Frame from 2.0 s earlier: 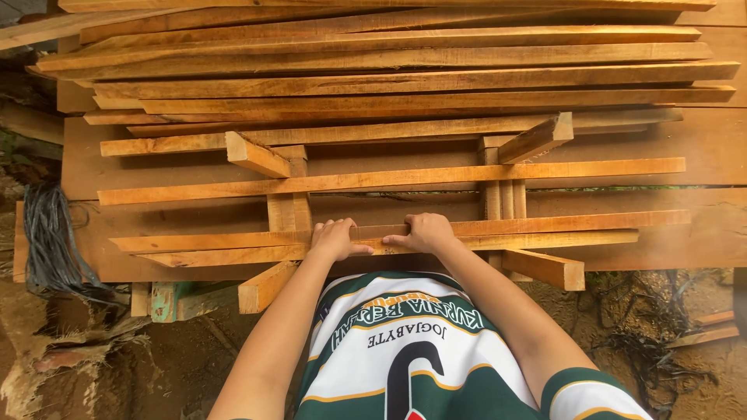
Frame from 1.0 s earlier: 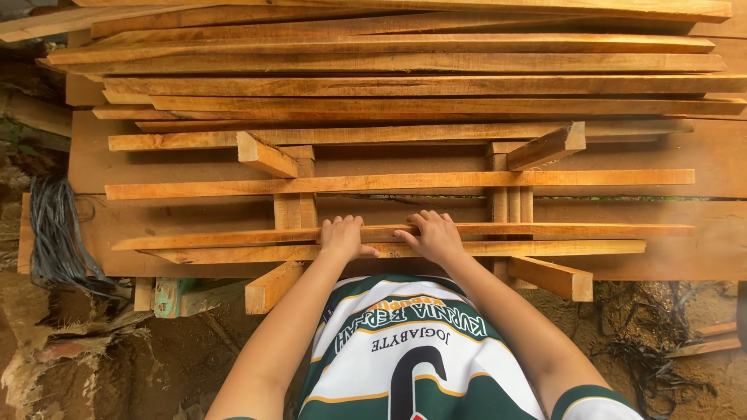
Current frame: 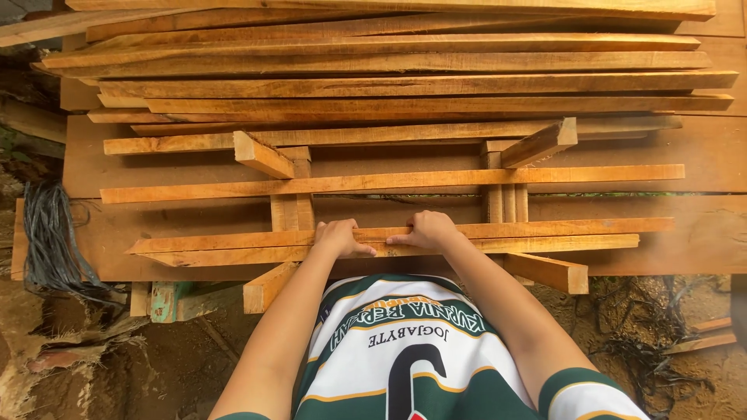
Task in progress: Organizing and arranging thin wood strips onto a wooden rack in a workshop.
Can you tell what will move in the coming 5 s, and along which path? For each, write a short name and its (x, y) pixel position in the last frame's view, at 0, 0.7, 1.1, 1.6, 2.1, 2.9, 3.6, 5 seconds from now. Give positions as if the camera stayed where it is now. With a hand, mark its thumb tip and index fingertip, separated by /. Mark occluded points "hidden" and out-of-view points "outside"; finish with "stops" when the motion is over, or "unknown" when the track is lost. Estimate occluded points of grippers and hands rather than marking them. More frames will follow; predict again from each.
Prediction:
left hand: (373, 253)/(355, 235) (372, 252)/(355, 235) (371, 252)/(354, 235) (370, 251)/(355, 231) (383, 253)/(366, 233) (381, 253)/(357, 234) (383, 217)/(370, 211) (361, 121)/(347, 92)
right hand: (390, 243)/(414, 237) (389, 242)/(416, 237) (388, 247)/(416, 237) (386, 247)/(414, 238) (400, 243)/(425, 239) (392, 244)/(420, 237) (412, 188)/(416, 171) (425, 105)/(443, 80)

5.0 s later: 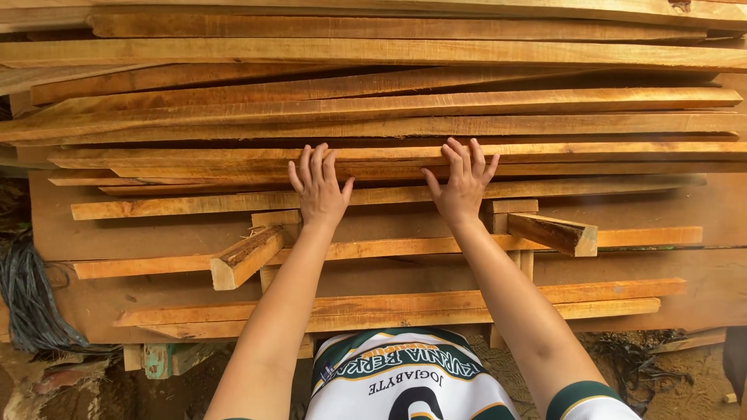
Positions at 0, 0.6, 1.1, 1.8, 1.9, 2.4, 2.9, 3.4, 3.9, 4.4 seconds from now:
long wood strip with dark split: (403, 154) (392, 187) (381, 310) (397, 293) stops
left hand: (351, 178)/(334, 151) (332, 194)/(332, 170) (357, 313)/(335, 287) (355, 296)/(340, 276) (355, 306)/(339, 281) (360, 306)/(340, 273) (358, 306)/(343, 273) (364, 317)/(339, 273) (351, 326)/(343, 276) (347, 323)/(341, 272)
right hand: (422, 169)/(444, 146) (444, 199)/(453, 172) (412, 301)/(432, 282) (397, 290)/(411, 274) (400, 296)/(413, 279) (393, 295)/(415, 276) (392, 294)/(411, 275) (387, 295)/(410, 280) (380, 304)/(410, 291) (378, 303)/(407, 287)

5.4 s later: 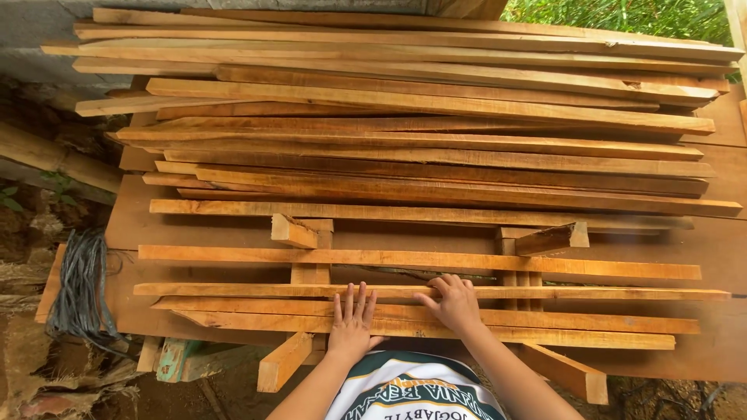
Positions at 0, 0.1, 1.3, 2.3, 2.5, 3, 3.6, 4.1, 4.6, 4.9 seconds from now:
long wood strip with dark split: (427, 293) (426, 292) (426, 302) (429, 309) (431, 315) (431, 303) stops
long orange-brown wood strip: (465, 192) (465, 192) (465, 192) (465, 192) (465, 192) (469, 197) (455, 213) stops
left hand: (387, 337)/(371, 291) (387, 335)/(371, 289) (381, 343)/(368, 287) (397, 341)/(365, 297) (392, 327)/(366, 301) (390, 213)/(376, 183) (382, 200)/(372, 178) (387, 184)/(374, 158) (384, 145)/(366, 124) (384, 125)/(365, 104)
right hand: (415, 296)/(432, 285) (414, 294)/(430, 282) (402, 305)/(434, 302) (400, 317)/(432, 308) (412, 294)/(422, 295) (438, 225)/(455, 190) (443, 201)/(461, 178) (447, 185)/(468, 157) (455, 143)/(480, 119) (452, 126)/(473, 103)

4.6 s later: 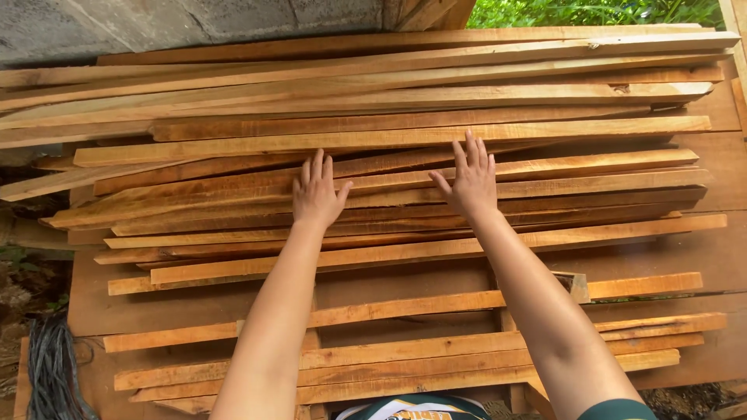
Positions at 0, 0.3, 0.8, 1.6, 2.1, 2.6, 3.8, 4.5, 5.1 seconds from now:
straight orange wood strip: (404, 307) (404, 307) (404, 307) (404, 307) (404, 307) (404, 307) (397, 313) (407, 401) (415, 409)
short brown wood strip with rough end: (400, 121) (397, 122) (399, 150) (413, 263) (406, 365) (401, 352) (403, 303) (406, 366) (403, 311)
yellow square-cut wood strip: (392, 138) (391, 139) (392, 166) (387, 183) stops
left hand: (351, 184)/(328, 160) (349, 160)/(325, 135) (358, 175)/(327, 149) (356, 287)/(343, 263) (376, 373)/(354, 353) (369, 347)/(357, 324) (364, 315)/(363, 295) (377, 383)/(374, 360) (368, 315)/(364, 300)
right hand: (430, 174)/(456, 142) (425, 152)/(447, 120) (428, 175)/(446, 138) (462, 268)/(496, 266) (440, 371)/(457, 345) (431, 339)/(440, 318) (419, 308)/(418, 297) (436, 379)/(425, 349) (411, 321)/(413, 301)

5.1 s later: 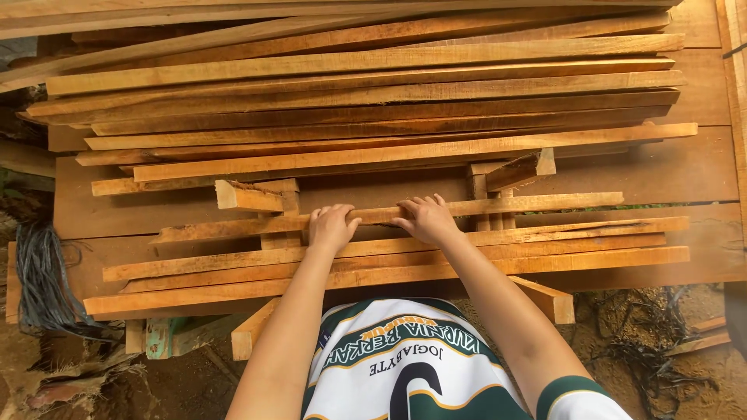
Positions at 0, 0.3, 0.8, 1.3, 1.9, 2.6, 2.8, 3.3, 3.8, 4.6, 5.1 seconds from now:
short brown wood strip with rough end: (390, 215) (392, 230) (400, 230) (401, 228) (400, 231) (402, 231) (397, 230) (392, 231) (397, 227) stops
left hand: (357, 222)/(353, 210) (358, 238)/(353, 224) (385, 281)/(365, 243) (384, 281)/(362, 239) (385, 295)/(366, 240) (372, 288)/(366, 239) (371, 289)/(365, 240) (371, 289)/(365, 240) (363, 284)/(360, 265) (355, 286)/(353, 266) (358, 277)/(355, 263)
right hand: (397, 222)/(400, 207) (397, 230)/(406, 225) (395, 238)/(411, 226) (392, 240)/(406, 222) (383, 235)/(404, 230) (378, 249)/(404, 236) (379, 243)/(406, 230) (381, 227)/(403, 226) (429, 278)/(431, 257) (427, 277)/(427, 259) (425, 271)/(429, 258)

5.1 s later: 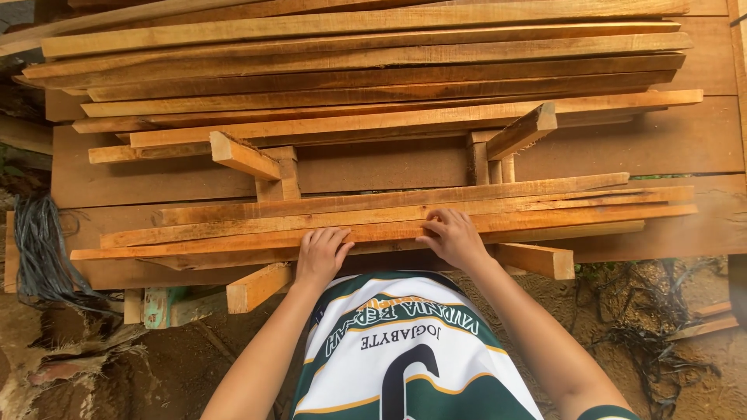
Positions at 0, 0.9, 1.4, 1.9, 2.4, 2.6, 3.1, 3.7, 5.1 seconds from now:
short brown wood strip with rough end: (392, 199) (392, 199) (392, 199) (392, 199) (395, 196) (396, 196) (404, 186) stops
left hand: (352, 245)/(350, 232) (347, 257)/(346, 236) (351, 236)/(347, 217) (352, 257)/(349, 235) (378, 254)/(382, 233) (385, 251)/(381, 235) (401, 233)/(386, 225) outside (287, 17)/outside
right hand: (420, 239)/(424, 227) (427, 249)/(430, 230) (421, 231)/(423, 212) (423, 247)/(421, 228) (386, 206)/(399, 187) (381, 203)/(399, 193) (392, 163)/(396, 157) outside (450, 7)/outside

